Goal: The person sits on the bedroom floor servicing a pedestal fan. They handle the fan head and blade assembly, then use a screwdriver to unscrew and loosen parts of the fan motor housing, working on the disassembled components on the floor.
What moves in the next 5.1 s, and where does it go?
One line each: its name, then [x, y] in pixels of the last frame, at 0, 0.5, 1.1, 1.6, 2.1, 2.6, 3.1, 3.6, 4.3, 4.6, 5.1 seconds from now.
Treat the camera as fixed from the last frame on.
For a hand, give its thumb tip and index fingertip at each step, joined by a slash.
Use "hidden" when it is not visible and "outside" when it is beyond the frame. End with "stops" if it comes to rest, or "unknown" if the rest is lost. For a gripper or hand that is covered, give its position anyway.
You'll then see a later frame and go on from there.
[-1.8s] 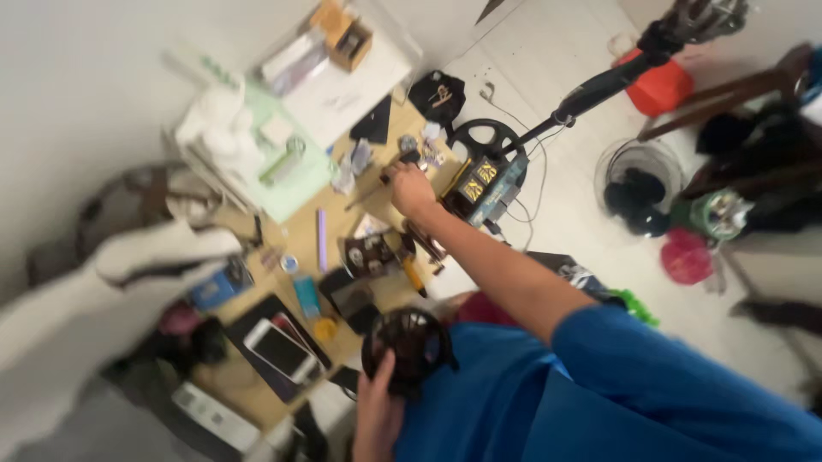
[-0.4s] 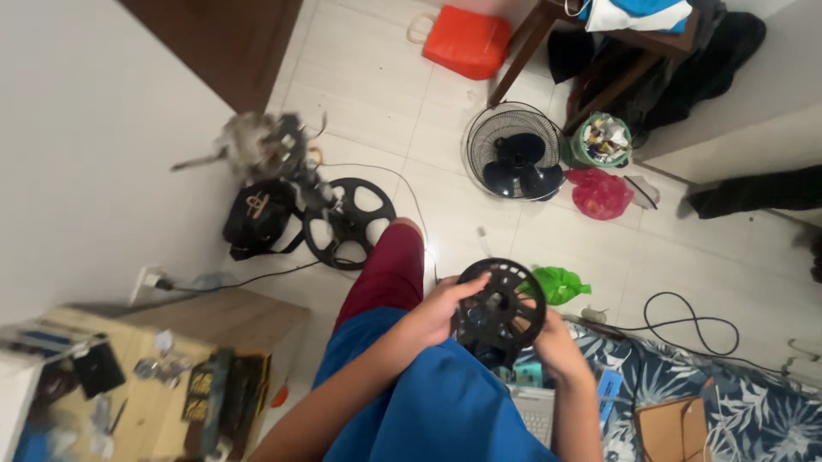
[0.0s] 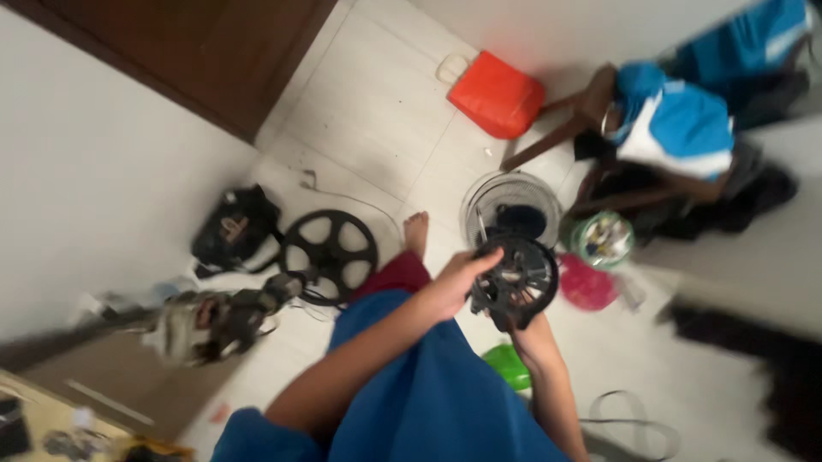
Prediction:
round black vented motor cover: [514, 278] [397, 149] [362, 212] [384, 181] [375, 185] [376, 182] [369, 179] [368, 172] [384, 175] [398, 172] [360, 173]
orange and black screwdriver: [492, 273] [426, 247] [368, 223] [378, 201] [369, 206] [371, 200] [365, 197] [362, 190] [380, 191] [400, 184] [381, 185]
left hand: [495, 252]/[508, 259] [372, 147]/[387, 140] [348, 228]/[352, 215] [372, 191]/[375, 194] [368, 194]/[375, 195] [368, 188]/[375, 189] [363, 183]/[370, 185] [361, 179]/[367, 182] [374, 186]/[380, 181] [381, 183]/[386, 178] [346, 193]/[346, 179]
right hand: [502, 296]/[495, 283] [442, 132]/[433, 137] [384, 116]/[383, 118] [321, 140]/[324, 140] [293, 151]/[289, 151] unknown

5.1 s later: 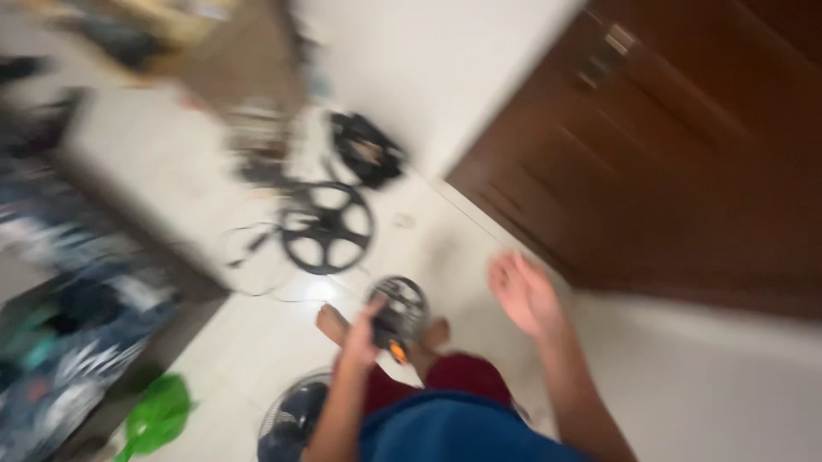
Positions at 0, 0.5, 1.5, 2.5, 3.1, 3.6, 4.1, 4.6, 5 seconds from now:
round black vented motor cover: [397, 309] [293, 347] [176, 385] [124, 294] [85, 310] [38, 375] [73, 308] [135, 342] [202, 392]
orange and black screwdriver: [383, 329] [288, 372] [172, 403] [93, 291] [55, 329] [8, 409] [48, 299] [100, 335] [195, 372]
black pedestal fan stand with exposed motor: [285, 190] [285, 190] [285, 190] [285, 190] [285, 190] [299, 197] [306, 376] outside outside
left hand: [380, 295]/[393, 295] [271, 338]/[290, 335] [142, 390]/[168, 378] [102, 268]/[127, 261] [56, 294]/[81, 289] [5, 362]/[37, 354] [60, 284]/[85, 284] [138, 320]/[155, 322] [218, 378]/[230, 377]
right hand: [513, 262]/[498, 264] [371, 283]/[350, 277] [140, 285]/[142, 303] [224, 283]/[222, 259] [279, 210]/[337, 216] [293, 177]/[315, 180] [299, 383]/[338, 392] outside outside

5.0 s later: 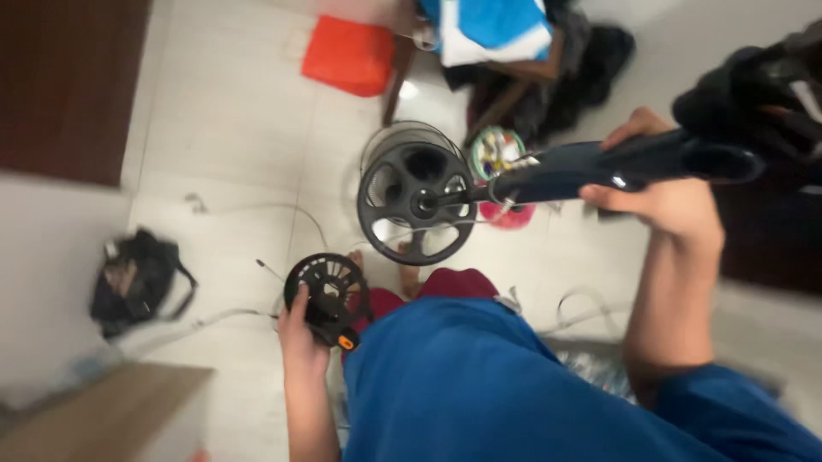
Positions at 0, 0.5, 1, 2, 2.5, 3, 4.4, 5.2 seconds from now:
round black vented motor cover: [326, 291] [364, 257] [448, 271] [576, 299] [568, 290] [595, 300] [675, 325] [740, 359]
orange and black screwdriver: [311, 308] [342, 260] [431, 269] [563, 291] [554, 279] [587, 277] [657, 275] [734, 302]
black pedestal fan stand with exposed motor: [578, 171] [647, 299] [692, 319] [740, 329] [687, 334] stops
left hand: [300, 286]/[309, 278] [350, 240]/[357, 241] [444, 251]/[445, 254] [580, 280]/[578, 284] [577, 275]/[571, 279] [610, 283]/[606, 285] [650, 305]/[681, 295] [730, 331]/[749, 329]
right hand: [588, 196]/[611, 155] [656, 341]/[666, 307] [695, 353]/[688, 331] [730, 337]/[716, 313] [655, 341]/[656, 339] [641, 363]/[626, 350] [671, 338]/[681, 346] [732, 369]/[747, 386]

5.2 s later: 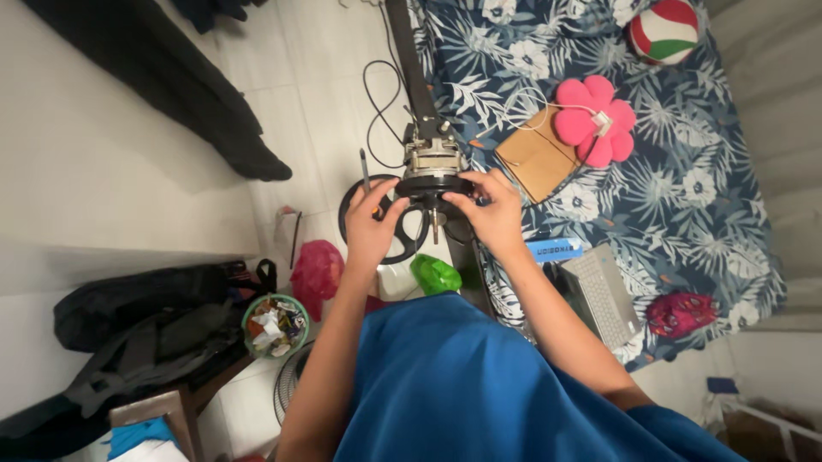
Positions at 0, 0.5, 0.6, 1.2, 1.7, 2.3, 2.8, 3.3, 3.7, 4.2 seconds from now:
round black vented motor cover: [433, 189] [433, 187] [434, 186] [431, 194] [433, 194] [442, 145] [415, 188] [416, 188] [417, 168] [428, 138]
orange and black screwdriver: [370, 205] [375, 202] [378, 201] [375, 190] [375, 192] [389, 144] [367, 195] [372, 192] [371, 176] [376, 151]
black pedestal fan stand with exposed motor: [414, 195] [414, 192] [414, 191] [415, 189] [416, 191] [421, 171] [412, 204] [412, 202] [411, 198] [413, 179]
left hand: [406, 202]/[394, 181] [415, 200]/[398, 170] [417, 198]/[400, 169] [412, 202]/[398, 167] [414, 203]/[401, 174] [425, 160]/[412, 132] [400, 201]/[387, 172] [400, 202]/[387, 173] [402, 177]/[387, 155] [415, 146]/[397, 126]
right hand: [448, 197]/[461, 179] [448, 198]/[467, 169] [452, 198]/[471, 166] [451, 207]/[459, 174] [452, 203]/[459, 174] [459, 158]/[466, 127] [443, 198]/[447, 164] [445, 198]/[449, 168] [444, 175]/[454, 161] [450, 146]/[453, 138]

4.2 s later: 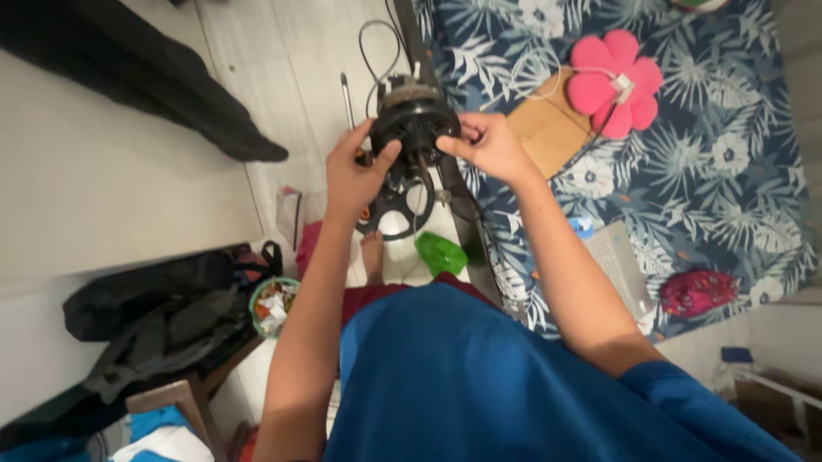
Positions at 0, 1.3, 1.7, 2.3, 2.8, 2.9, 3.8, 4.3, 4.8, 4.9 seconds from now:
round black vented motor cover: [415, 130] hidden hidden [417, 159] stops
orange and black screwdriver: [356, 150] hidden [341, 217] [424, 338] [452, 348] [455, 349] [476, 346] [495, 349] [504, 324] [497, 328]
small metal screw: hidden hidden hidden hidden [480, 288] [484, 285] [502, 289] [529, 294] [533, 258] [524, 261]

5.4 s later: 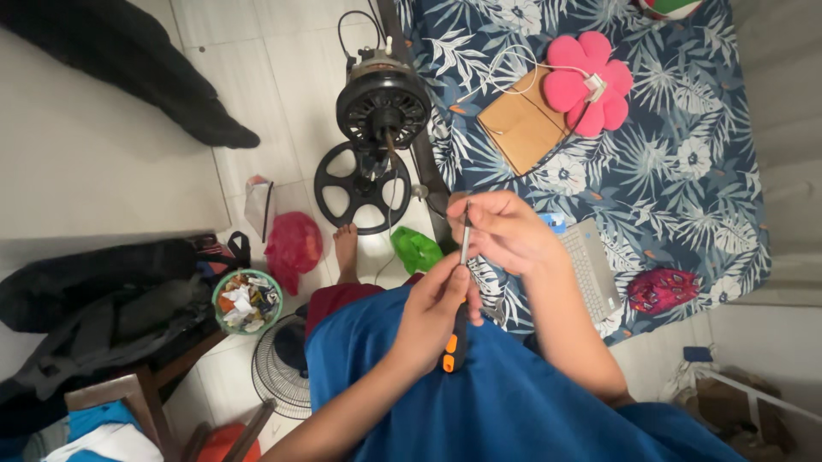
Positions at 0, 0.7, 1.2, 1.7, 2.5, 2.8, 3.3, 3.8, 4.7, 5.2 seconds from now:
orange and black screwdriver: [460, 285] [453, 290] [435, 295] [450, 288] [471, 280] [472, 278] [456, 262] [455, 255] [446, 234] [439, 226]
small metal screw: [467, 198] [452, 200] [416, 216] [393, 207] [411, 190] [408, 188] [402, 175] [402, 174] hidden hidden
left hand: [463, 271]/[480, 253] [422, 219]/[434, 209] [410, 215]/[420, 213] [378, 199]/[394, 198] [396, 187]/[414, 183] [393, 186]/[411, 180] [389, 171]/[407, 173] [393, 169]/[407, 174] [371, 142]/[352, 126] [380, 126]/[366, 100]
right hand: [480, 210]/[455, 213] [462, 215]/[441, 216] [440, 269]/[423, 276] [457, 318]/[445, 298] [481, 306]/[463, 289] [482, 301]/[461, 290] [466, 286]/[447, 280] [462, 278]/[445, 273] [452, 254]/[448, 281] [443, 244]/[435, 273]

